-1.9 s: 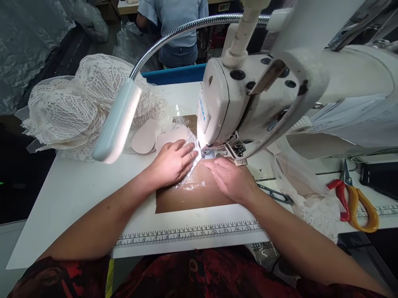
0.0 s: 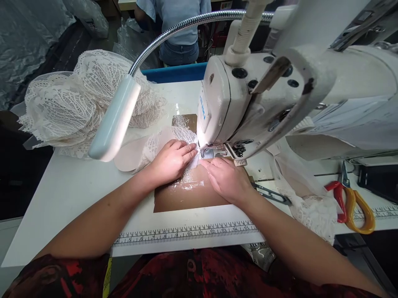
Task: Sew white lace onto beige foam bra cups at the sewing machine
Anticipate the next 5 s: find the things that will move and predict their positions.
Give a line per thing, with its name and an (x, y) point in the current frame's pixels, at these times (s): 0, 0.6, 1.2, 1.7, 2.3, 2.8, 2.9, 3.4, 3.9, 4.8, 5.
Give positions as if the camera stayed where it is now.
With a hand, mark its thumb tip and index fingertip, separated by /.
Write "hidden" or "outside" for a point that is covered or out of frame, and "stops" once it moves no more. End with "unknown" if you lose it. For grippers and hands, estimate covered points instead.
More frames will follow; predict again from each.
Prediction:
beige foam bra cup with white lace: (174, 145) (162, 147) (182, 203) (179, 208) (178, 223) (177, 227) (177, 226) (177, 236) (184, 227) (186, 246) (188, 243)
dark metal thread snips: (271, 195) (266, 191) (262, 188) (260, 182) (209, 189) (201, 189) (201, 187) (195, 193) (203, 190) (203, 202) (201, 196)
left hand: (188, 159)/(198, 152) (180, 154)/(185, 150) (182, 184)/(183, 159) (183, 181)/(179, 181) (190, 188)/(193, 189) (191, 194)/(185, 200) (189, 196)/(189, 198) (191, 200)/(174, 203) (174, 205)/(184, 194) (185, 203)/(186, 202) (190, 200)/(191, 198)
right hand: (213, 169)/(201, 162) (221, 179)/(209, 166) (262, 190)/(258, 179) (265, 185)/(263, 183) (204, 189)/(196, 176) (196, 188)/(190, 186) (198, 186)/(192, 184) (192, 194)/(186, 190) (197, 193)/(200, 196) (193, 203)/(192, 201) (199, 195)/(192, 185)

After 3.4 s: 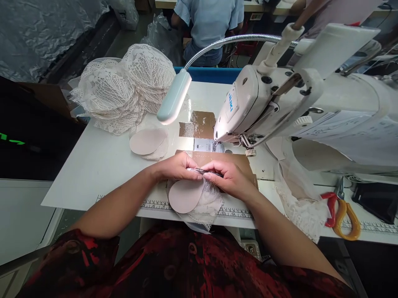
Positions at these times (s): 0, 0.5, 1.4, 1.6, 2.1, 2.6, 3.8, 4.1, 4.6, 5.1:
beige foam bra cup with white lace: (193, 197) (197, 196) (200, 209) (201, 208) (203, 208) (198, 208) (218, 203) stops
beige foam bra cup with white lace: (148, 142) (148, 142) (148, 142) (148, 142) (148, 142) (167, 150) (179, 186) (179, 188) (178, 192) (179, 192)
dark metal thread snips: (208, 172) (214, 173) (215, 180) (215, 175) (209, 178) (211, 187) (210, 163) (212, 163) (203, 169) (205, 169)
left hand: (204, 178)/(188, 180) (188, 181)/(196, 175) (200, 178)/(198, 180) (203, 177)/(202, 178) (205, 182)/(202, 186) (179, 151)/(177, 147) (198, 170)/(194, 170) (199, 170)/(196, 171) (200, 175)/(185, 177) (200, 175)/(183, 175)
right hand: (204, 174)/(199, 172) (208, 176)/(209, 180) (205, 181)/(203, 181) (211, 175)/(205, 168) (204, 181)/(200, 178) (203, 186)/(196, 176) (199, 168)/(195, 164) (211, 160)/(200, 159) (200, 173)/(198, 170) (201, 173)/(200, 170)

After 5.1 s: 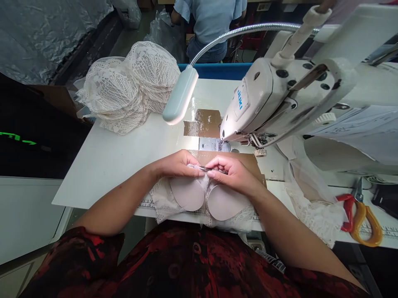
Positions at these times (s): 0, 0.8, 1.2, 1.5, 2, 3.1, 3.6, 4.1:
beige foam bra cup with white lace: (228, 204) (228, 204) (228, 204) (228, 204) (228, 204) (228, 212) (212, 204) (126, 67)
beige foam bra cup with white lace: (183, 192) (180, 183) (186, 188) (185, 185) (187, 185) (183, 193) (166, 195) (66, 78)
dark metal thread snips: (211, 170) (213, 169) (213, 165) (215, 160) (210, 166) (248, 172) (247, 184) (146, 108)
left hand: (207, 175)/(189, 176) (186, 168)/(181, 169) (200, 172)/(199, 168) (203, 169)/(201, 170) (205, 169)/(198, 173) (194, 180)/(202, 167) (164, 181)/(160, 180) (3, 47)/(5, 39)
right hand: (207, 173)/(205, 170) (205, 171)/(207, 180) (203, 170)/(204, 171) (212, 161)/(204, 155) (205, 169)/(201, 165) (234, 178)/(232, 170) (231, 185)/(224, 183) (146, 110)/(123, 82)

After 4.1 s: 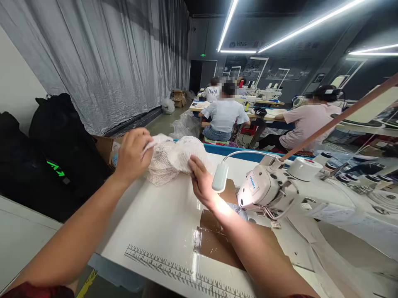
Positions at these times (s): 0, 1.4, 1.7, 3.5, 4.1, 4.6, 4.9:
beige foam bra cup with white lace: (190, 154) (192, 145) stops
beige foam bra cup with white lace: hidden (374, 297) (340, 288) (201, 272) (210, 228) (210, 224) (211, 222)
beige foam bra cup with white lace: hidden outside outside (185, 275) (192, 244) (196, 249) (197, 248)
dark metal thread snips: (195, 175) outside outside hidden (231, 249) (219, 244) (218, 242)
left hand: (152, 145)/(153, 143) (280, 271)/(272, 253) outside (197, 244)/(203, 227) (210, 252)/(212, 241) (208, 255)/(212, 241) (211, 258)/(208, 250)
right hand: (193, 176)/(187, 161) (387, 297)/outside outside outside (230, 257)/(224, 249) (217, 249)/(214, 246) (215, 245)/(214, 247)

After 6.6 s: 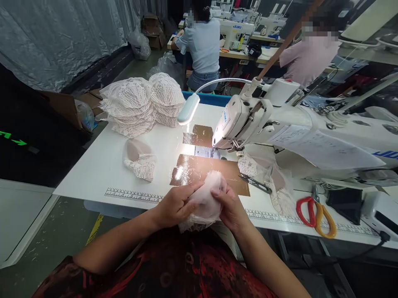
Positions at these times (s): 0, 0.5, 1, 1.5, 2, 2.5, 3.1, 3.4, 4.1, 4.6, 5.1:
beige foam bra cup with white lace: (206, 200) (223, 218) (234, 192) (216, 201) (203, 206) (204, 193) (206, 199) (203, 194) (198, 201) (197, 201) (201, 201)
left hand: (202, 201)/(204, 186) (204, 162)/(203, 158) (205, 238)/(220, 203) (185, 193)/(185, 200) (204, 208)/(209, 187) (199, 185)/(198, 193) (178, 183)/(180, 188) (181, 175)/(186, 178) (198, 195)/(201, 187) (199, 187)/(198, 189) (206, 188)/(202, 189)
right hand: (210, 189)/(204, 180) (241, 205)/(233, 188) (221, 248)/(215, 240) (234, 204)/(240, 206) (205, 213)/(198, 206) (214, 187)/(207, 181) (220, 195)/(216, 200) (221, 187)/(214, 191) (203, 196)/(201, 198) (202, 187)/(207, 196) (207, 182)/(208, 188)

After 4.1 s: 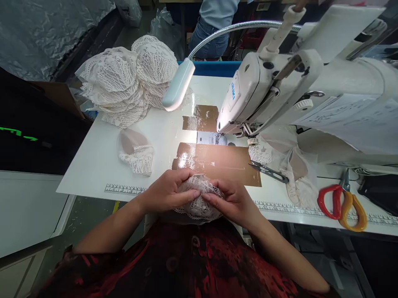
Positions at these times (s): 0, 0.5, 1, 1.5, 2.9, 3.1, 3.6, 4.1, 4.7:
beige foam bra cup with white lace: (199, 199) (198, 199) (202, 200) (202, 189) (203, 145) (202, 144) (200, 141) (171, 152) (163, 151)
beige foam bra cup with white lace: (136, 151) (136, 151) (136, 151) (136, 151) (136, 151) (136, 151) (136, 151) (145, 163) (170, 157)
left hand: (198, 194)/(202, 184) (199, 185)/(199, 185) (207, 187)/(203, 187) (203, 162)/(192, 167) (217, 145)/(219, 145) (215, 145)/(219, 144) (212, 144)/(215, 135) (146, 138)/(146, 135) (145, 170)/(147, 175)
right hand: (204, 195)/(202, 196) (203, 185)/(210, 193) (208, 179)/(211, 185) (220, 170)/(219, 170) (226, 151)/(217, 144) (227, 152)/(217, 147) (227, 155)/(217, 147) (223, 154)/(216, 148) (189, 184)/(193, 146)

